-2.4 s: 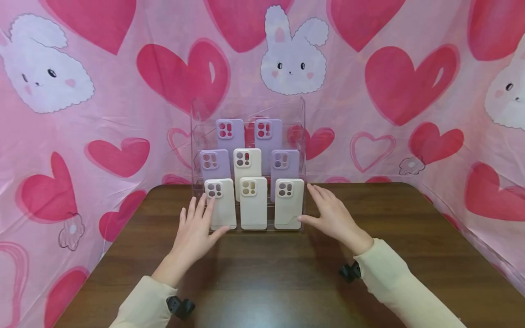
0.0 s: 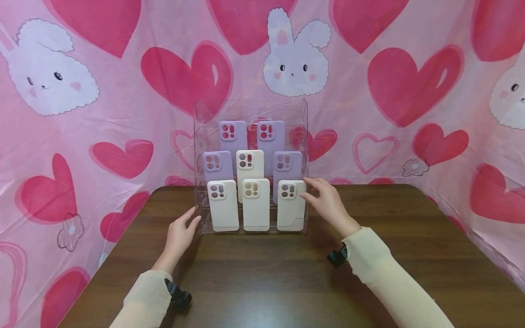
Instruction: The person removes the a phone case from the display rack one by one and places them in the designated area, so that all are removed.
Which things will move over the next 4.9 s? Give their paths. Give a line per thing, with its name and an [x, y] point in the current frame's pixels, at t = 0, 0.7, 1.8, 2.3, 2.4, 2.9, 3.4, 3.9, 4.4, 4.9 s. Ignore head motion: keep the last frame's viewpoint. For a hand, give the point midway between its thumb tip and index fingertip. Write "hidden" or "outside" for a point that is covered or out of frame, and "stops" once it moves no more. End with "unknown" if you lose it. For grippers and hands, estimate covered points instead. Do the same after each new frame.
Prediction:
cream phone case: [291, 206] [291, 207] [278, 196] [256, 217] [252, 222] [233, 249] [221, 267] [217, 275] [216, 279] [215, 283]
right hand: [302, 187] [304, 187] [292, 176] [270, 194] [267, 198] [248, 218] [235, 236] [229, 244] [228, 248] [227, 252]

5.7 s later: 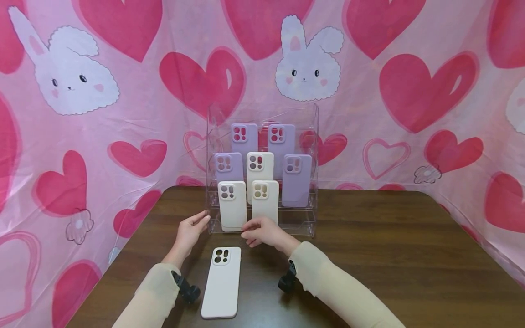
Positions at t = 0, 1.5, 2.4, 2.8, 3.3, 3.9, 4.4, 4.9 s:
cream phone case: [265, 206] [265, 206] [265, 208] [267, 204] [267, 202] [267, 230] [266, 256] [263, 273]
right hand: [241, 236] [276, 185] [273, 188] [276, 185] [278, 182] [279, 204] [277, 227] [273, 244]

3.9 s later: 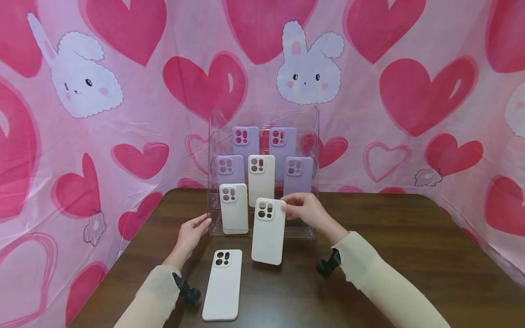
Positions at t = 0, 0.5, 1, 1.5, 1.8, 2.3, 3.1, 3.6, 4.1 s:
cream phone case: [268, 231] [267, 258] [264, 275] [263, 282] stops
right hand: [280, 206] [278, 229] [274, 246] [271, 252] [269, 254] [270, 255] [270, 247] [269, 231] [265, 202]

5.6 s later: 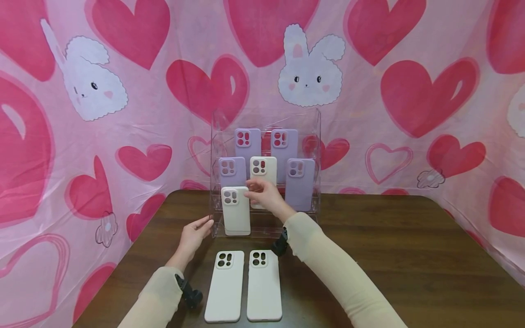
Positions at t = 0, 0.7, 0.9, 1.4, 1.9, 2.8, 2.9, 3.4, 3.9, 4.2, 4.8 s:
cream phone case: [236, 210] [236, 212] [236, 212] [244, 208] [256, 211] [280, 234] [283, 236] [296, 257] [302, 277] [302, 281] [302, 283]
right hand: [243, 190] [242, 194] [243, 194] [253, 190] [267, 190] [292, 206] [295, 209] [306, 226] [308, 245] [308, 250] [306, 254]

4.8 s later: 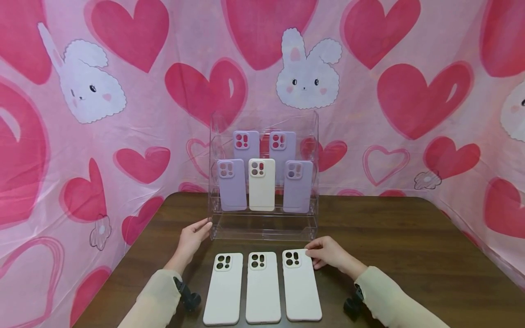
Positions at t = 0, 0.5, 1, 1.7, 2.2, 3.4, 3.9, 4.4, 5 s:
right hand: [304, 256] [305, 257] [306, 254] [307, 227] [316, 185] [312, 160] [310, 164] [311, 166] [314, 164]

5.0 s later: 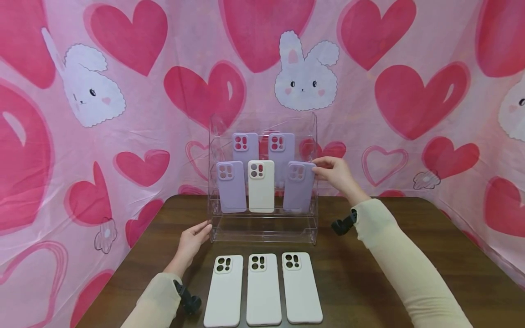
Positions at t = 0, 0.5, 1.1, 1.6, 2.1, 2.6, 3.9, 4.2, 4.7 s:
lavender phone case: [299, 187] [301, 178] [305, 178] [318, 198] [326, 223] [333, 251] [338, 284] stops
right hand: [313, 165] [318, 157] [324, 155] [335, 173] [340, 196] [342, 220] [339, 255] stops

